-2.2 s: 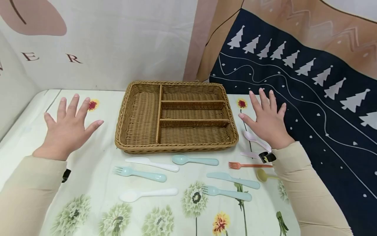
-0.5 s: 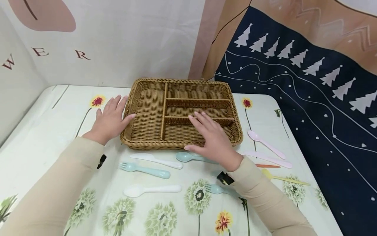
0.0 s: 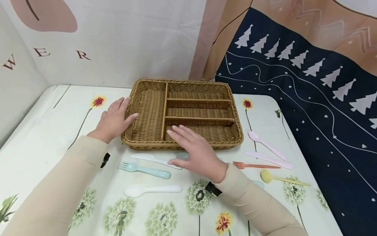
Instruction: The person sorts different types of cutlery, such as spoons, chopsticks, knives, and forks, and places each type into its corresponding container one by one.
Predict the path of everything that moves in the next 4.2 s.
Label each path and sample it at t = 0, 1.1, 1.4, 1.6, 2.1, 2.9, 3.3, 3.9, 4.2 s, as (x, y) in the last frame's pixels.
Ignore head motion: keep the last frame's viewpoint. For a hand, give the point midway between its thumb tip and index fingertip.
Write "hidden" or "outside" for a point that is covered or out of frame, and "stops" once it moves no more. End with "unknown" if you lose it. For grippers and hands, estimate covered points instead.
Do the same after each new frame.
light blue plastic fork: (145, 170) (145, 170) (145, 170) (143, 169) (142, 169) (152, 163) (164, 148) (186, 129) (191, 128)
right hand: (163, 147) (137, 169) (137, 170) (138, 169) (139, 170) (149, 163) (164, 149) (183, 130) (187, 129)

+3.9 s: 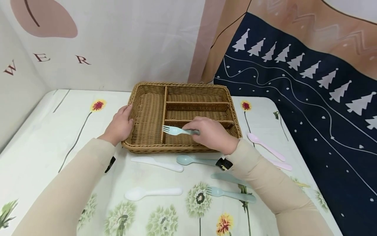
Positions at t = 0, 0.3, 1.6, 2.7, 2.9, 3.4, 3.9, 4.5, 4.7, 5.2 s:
light blue plastic fork: (186, 132) (191, 130) (196, 136) (198, 140) stops
right hand: (182, 132) (187, 131) (193, 136) (196, 134) (200, 134) (207, 135) (214, 147) (217, 167) (217, 174) (216, 185)

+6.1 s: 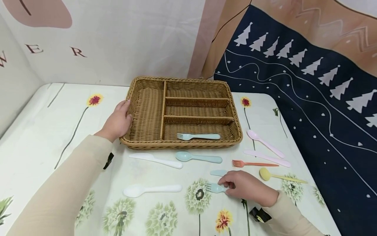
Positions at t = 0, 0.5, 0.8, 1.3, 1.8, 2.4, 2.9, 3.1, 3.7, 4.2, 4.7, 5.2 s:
light blue plastic fork: (226, 189) (226, 186) (226, 183) (226, 169) (221, 149) (216, 133) (210, 126) (208, 125) (201, 127) (197, 128) (195, 130) (193, 131)
right hand: (218, 190) (217, 186) (218, 185) (216, 169) (214, 149) (208, 134) (203, 126) (200, 126) (193, 127) (188, 129) (187, 131) (186, 131)

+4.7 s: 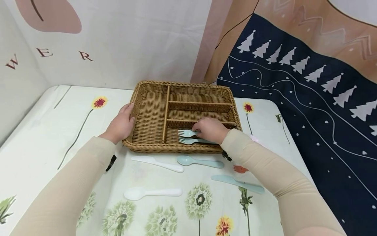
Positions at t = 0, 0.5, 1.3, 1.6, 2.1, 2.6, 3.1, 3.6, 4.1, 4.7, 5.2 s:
orange plastic fork: (241, 170) (241, 170) (241, 170) (241, 170) (241, 170) (241, 170) (241, 170) (241, 170) (256, 173) (256, 174) (255, 165)
right hand: (189, 134) (188, 135) (200, 124) (210, 123) (224, 130) (237, 138) (241, 151) (244, 163) (245, 171) (245, 172) (244, 164)

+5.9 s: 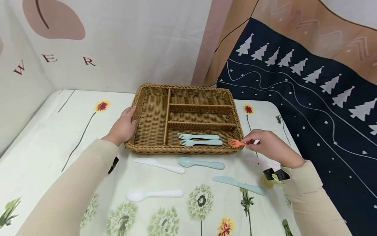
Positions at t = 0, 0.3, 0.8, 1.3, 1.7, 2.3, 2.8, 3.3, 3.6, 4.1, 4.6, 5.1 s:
orange plastic fork: (244, 144) (236, 137) (220, 133) (210, 132) (203, 132) (196, 136) (194, 137) (195, 138) (203, 139) stops
right hand: (239, 146) (230, 139) (215, 134) (204, 133) (196, 134) (191, 137) (190, 138) (191, 138) (191, 136) (193, 133) (200, 128) (217, 131)

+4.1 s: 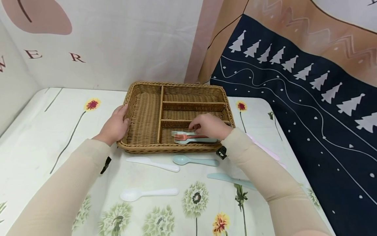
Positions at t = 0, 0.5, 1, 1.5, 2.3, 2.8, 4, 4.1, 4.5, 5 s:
yellow plastic spoon: (295, 182) (295, 182) (295, 182) (295, 182) (295, 182) (295, 182) (275, 177) (274, 176) (274, 177) (268, 162)
right hand: (187, 131) (195, 126) (211, 128) (233, 137) (256, 155) (263, 167) (266, 179) (266, 179) (265, 179) (258, 163)

